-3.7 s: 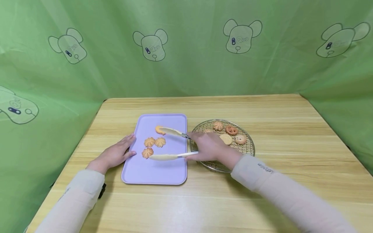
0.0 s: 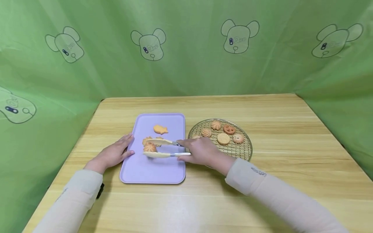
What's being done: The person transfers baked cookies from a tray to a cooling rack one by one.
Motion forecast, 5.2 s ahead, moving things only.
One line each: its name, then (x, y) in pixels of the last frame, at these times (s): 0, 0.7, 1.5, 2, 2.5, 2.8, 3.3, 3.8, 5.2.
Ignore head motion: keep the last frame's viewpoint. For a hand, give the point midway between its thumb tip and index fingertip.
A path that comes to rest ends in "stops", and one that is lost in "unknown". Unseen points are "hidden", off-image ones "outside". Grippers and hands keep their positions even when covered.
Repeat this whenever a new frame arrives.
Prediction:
metal tongs with cream tips: (173, 149) (184, 146) (201, 147) (210, 147) (222, 147) (229, 148) (233, 147) (232, 147) (216, 140)
darker orange swirl cookie: (150, 148) (161, 144) (177, 143) (185, 142) (197, 141) (203, 142) (209, 141) stops
right hand: (186, 149) (198, 147) (215, 148) (223, 149) (235, 149) (241, 149) (246, 148) (246, 148) (231, 141)

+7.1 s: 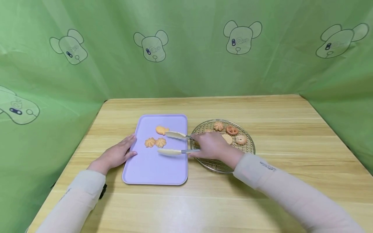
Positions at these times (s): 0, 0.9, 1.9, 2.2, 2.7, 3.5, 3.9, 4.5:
metal tongs with cream tips: (185, 144) (181, 144) (180, 143) (180, 144) (185, 142) (205, 139) (215, 140) (227, 143)
golden swirl cookie: (161, 142) (161, 142) (162, 141) (161, 142) (163, 139) (179, 134) (190, 135) (200, 140)
right hand: (199, 145) (194, 145) (193, 144) (193, 145) (198, 143) (218, 141) (229, 142) (242, 144)

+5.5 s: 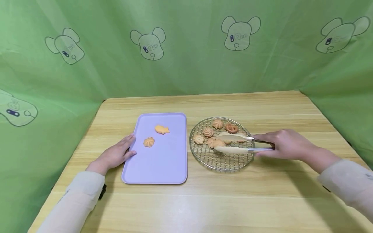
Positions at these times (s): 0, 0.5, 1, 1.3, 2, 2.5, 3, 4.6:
metal tongs with cream tips: (248, 144) (257, 145) (264, 147) (265, 148) (263, 145) (254, 143) (238, 139) (196, 132)
golden swirl cookie: (219, 144) (229, 147) (235, 149) (236, 150) stops
right hand: (263, 146) (273, 147) (279, 149) (280, 150) (278, 147) (268, 144) (251, 139) (210, 132)

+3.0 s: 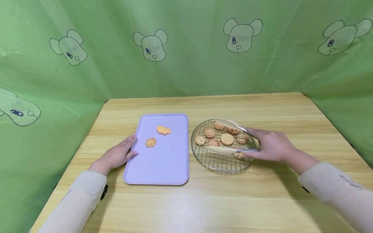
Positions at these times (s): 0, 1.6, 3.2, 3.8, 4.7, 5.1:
metal tongs with cream tips: (240, 140) (198, 133) (184, 133) stops
right hand: (252, 140) (212, 134) (196, 135) stops

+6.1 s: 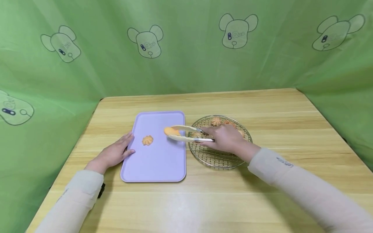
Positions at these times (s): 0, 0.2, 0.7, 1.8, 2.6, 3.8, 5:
metal tongs with cream tips: (195, 135) (202, 136) (213, 137) (239, 141) (246, 146) (243, 144) (213, 139)
fish-shaped cookie: (171, 131) (177, 133) (188, 134) (210, 141) (219, 150) (219, 153) (219, 153)
right hand: (210, 136) (216, 136) (229, 137) (254, 142) (261, 146) (257, 144) (226, 139)

